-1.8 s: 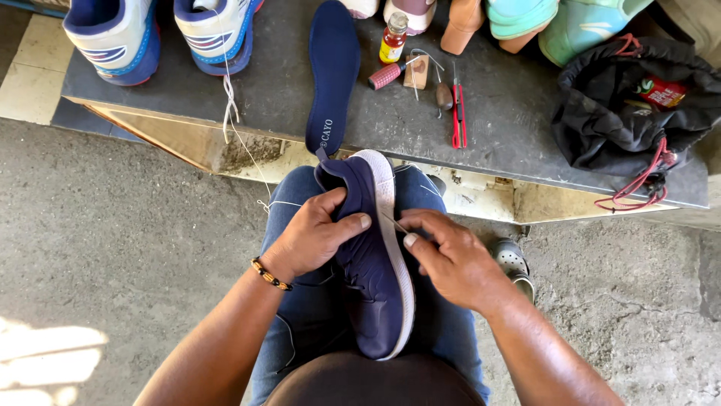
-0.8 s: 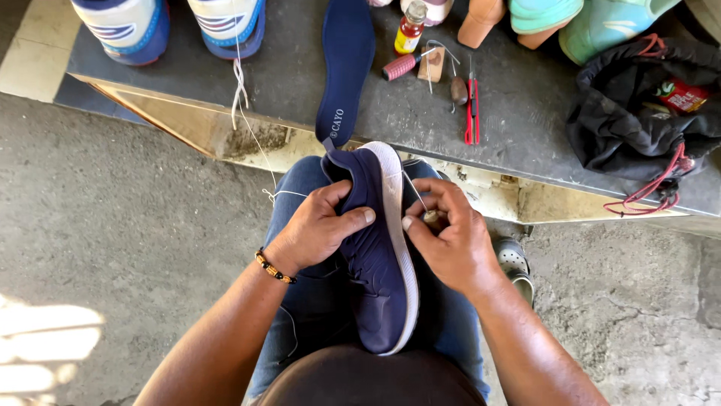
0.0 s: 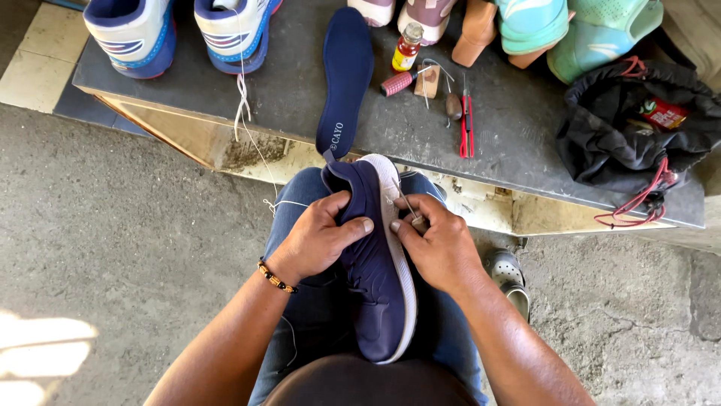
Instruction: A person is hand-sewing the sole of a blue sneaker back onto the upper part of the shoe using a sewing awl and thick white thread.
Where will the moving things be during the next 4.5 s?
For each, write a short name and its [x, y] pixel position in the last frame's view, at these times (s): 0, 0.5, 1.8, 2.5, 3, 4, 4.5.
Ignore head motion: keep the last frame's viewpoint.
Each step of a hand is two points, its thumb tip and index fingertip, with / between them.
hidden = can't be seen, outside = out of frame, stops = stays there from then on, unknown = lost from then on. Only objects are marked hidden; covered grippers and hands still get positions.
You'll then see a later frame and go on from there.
wooden-handled sewing awl: [416, 219] [416, 224] [418, 216] [464, 223] [412, 208] [411, 193] [415, 198]
thick white thread: [287, 203] [287, 203] [287, 203] [420, 195] [318, 194] [393, 191] [394, 196]
left hand: [367, 224]/[353, 227] [363, 224]/[350, 227] [366, 230]/[371, 211] [371, 231]/[378, 220] [261, 175]/[257, 200] [341, 208]/[347, 195] [334, 207]/[344, 197]
right hand: [396, 227]/[396, 206] [394, 231]/[395, 206] [422, 219]/[408, 209] [456, 207]/[460, 212] [415, 217]/[405, 210] [418, 194]/[406, 189] [424, 200]/[411, 197]

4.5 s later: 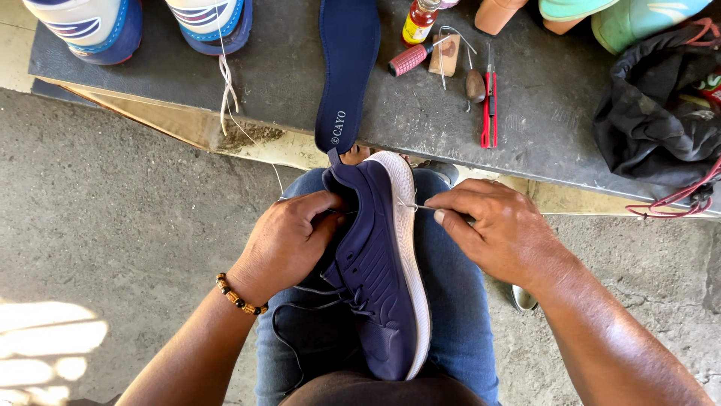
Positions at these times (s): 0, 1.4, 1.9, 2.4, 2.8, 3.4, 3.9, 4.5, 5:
wooden-handled sewing awl: [430, 209] hidden [511, 248] [504, 239] [484, 231] [462, 221] [430, 228] [429, 228] [403, 217]
thick white thread: [406, 204] [557, 241] [460, 268] [431, 219] [324, 196] [433, 217] [436, 199] stops
left hand: [337, 220]/[347, 207] [336, 220]/[338, 223] [329, 239]/[310, 264] [321, 217]/[314, 215] [285, 187]/[259, 206] [347, 213]/[320, 204] [360, 247]/[359, 239] [357, 249]/[360, 238] [358, 253]/[364, 238]
right hand: [441, 212]/[426, 207] outside [486, 261]/[487, 225] [502, 213]/[497, 241] [398, 225]/[435, 232] [472, 217]/[452, 200] [438, 241]/[417, 216] [439, 237]/[413, 216] [423, 226]/[419, 227]

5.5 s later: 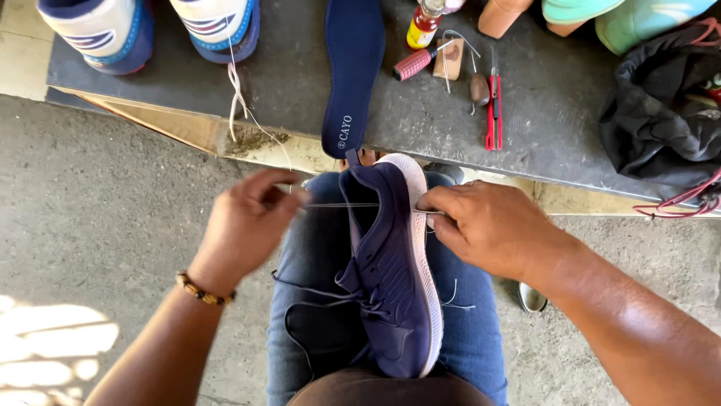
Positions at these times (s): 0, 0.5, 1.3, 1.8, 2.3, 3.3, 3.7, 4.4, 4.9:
wooden-handled sewing awl: [426, 212] [422, 212] [459, 232] [483, 246] [445, 218] [551, 257] [430, 241] [431, 245] [449, 266]
thick white thread: [336, 205] [358, 210] [439, 199] [444, 211] [424, 212] [447, 216] [442, 216] [450, 218] [453, 223]
left hand: [304, 196]/[300, 184] [339, 212]/[337, 207] [377, 216]/[385, 202] [340, 208]/[347, 198] [312, 200]/[309, 177] [346, 224]/[342, 179] [359, 227]/[341, 175] [349, 247]/[357, 190] [346, 243]/[351, 208]
right hand: [435, 221]/[432, 212] [423, 220]/[433, 210] [423, 211]/[469, 208] [479, 213]/[459, 229] [450, 221]/[437, 212] [558, 254]/[531, 236] [436, 247]/[427, 233] [419, 249]/[422, 231] [429, 271]/[425, 236]

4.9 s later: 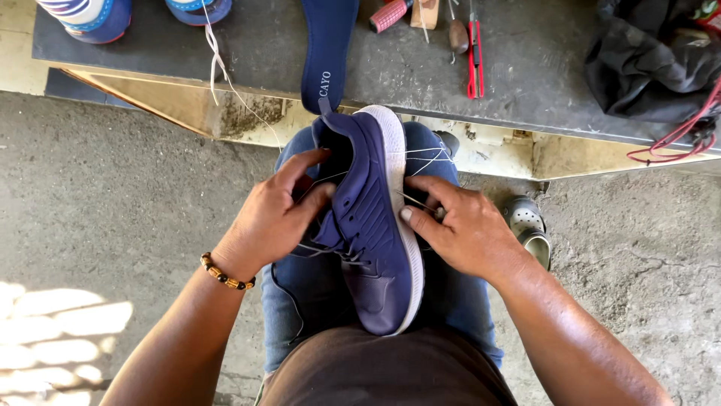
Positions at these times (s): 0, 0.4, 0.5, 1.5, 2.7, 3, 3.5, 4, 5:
navy sneaker with white sole: [374, 221] [362, 217] [363, 217] [354, 216] [365, 212] [344, 239] [352, 220] [349, 213] [346, 211]
wooden-handled sewing awl: [428, 209] [412, 220] [404, 207] [404, 188] [409, 175] [372, 213] [401, 195] [403, 176] [391, 159]
thick white thread: [424, 158] [411, 156] [411, 156] [411, 156] [411, 156] [411, 156] [411, 156] [373, 155] [373, 154]
left hand: [322, 186]/[327, 155] [344, 188]/[329, 184] [340, 185]/[329, 185] [334, 184]/[324, 183] [356, 169]/[358, 167] [332, 195]/[320, 202] [338, 189]/[320, 200] [296, 181]/[301, 175] [313, 184]/[310, 173]
right hand: [408, 214]/[404, 182] [391, 225]/[393, 184] [404, 215]/[396, 184] [390, 188]/[383, 178] [402, 189]/[398, 178] [379, 226]/[374, 205] [413, 209]/[398, 198] [403, 181]/[389, 168] [399, 163]/[387, 158]

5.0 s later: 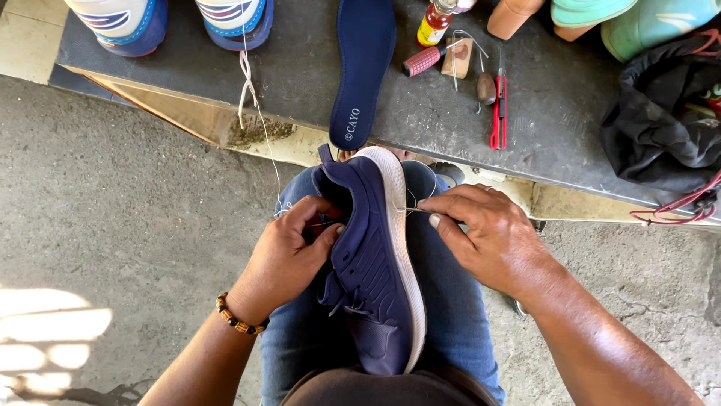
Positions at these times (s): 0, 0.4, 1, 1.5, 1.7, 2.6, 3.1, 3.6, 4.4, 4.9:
wooden-handled sewing awl: [424, 211] [422, 212] [423, 206] [423, 202] [462, 241] [469, 209] [417, 225] [401, 215] [388, 212] [395, 207]
thick white thread: [408, 205] [413, 205] [489, 202] [317, 222] [321, 234] [425, 200] [425, 200] [425, 200] [425, 200] [322, 216]
left hand: [343, 227]/[340, 215] [342, 229]/[340, 216] [334, 232]/[332, 226] [303, 236]/[290, 248] [288, 241]/[279, 262] [373, 226]/[351, 208] [358, 240]/[361, 226] [360, 240]/[364, 228] [358, 237]/[350, 236] [305, 225]/[289, 207]
right hand: [432, 216]/[420, 209] [434, 218]/[423, 213] outside/[708, 269] [419, 221]/[417, 197] [453, 222]/[459, 248] [459, 211]/[448, 201] [416, 231]/[395, 208] [426, 228]/[400, 215] [399, 224]/[404, 219] [402, 220]/[404, 207]

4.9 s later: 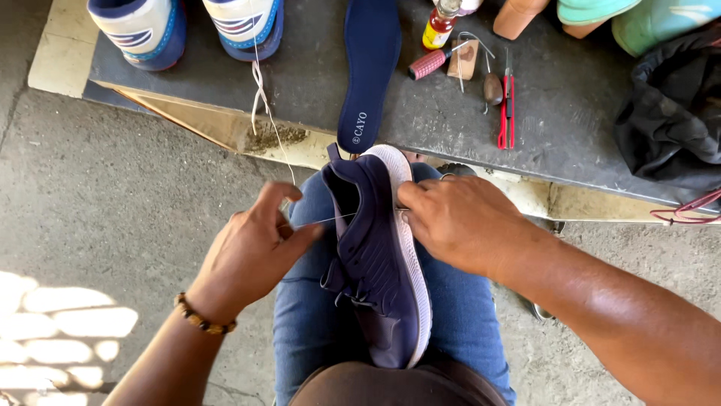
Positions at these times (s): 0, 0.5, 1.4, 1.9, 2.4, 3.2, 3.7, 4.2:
wooden-handled sewing awl: [403, 210] [407, 212] [428, 213] [484, 232] [420, 211] [477, 251] [417, 251] [434, 232]
thick white thread: [332, 219] [348, 216] [421, 209] [433, 206] [321, 212] [427, 205] [420, 214] [416, 214]
left hand: [316, 228]/[302, 211] [335, 227]/[326, 212] [346, 222]/[370, 196] [322, 229]/[346, 203] [266, 209]/[268, 186] [341, 224]/[340, 200] [366, 253]/[353, 233] [350, 239]/[350, 228]
right hand: [410, 223]/[412, 210] [412, 222]/[414, 211] [402, 220]/[439, 213] [479, 215]/[466, 231] [432, 216]/[422, 210] [476, 243]/[457, 236] [416, 258]/[409, 260] [443, 244]/[431, 234]

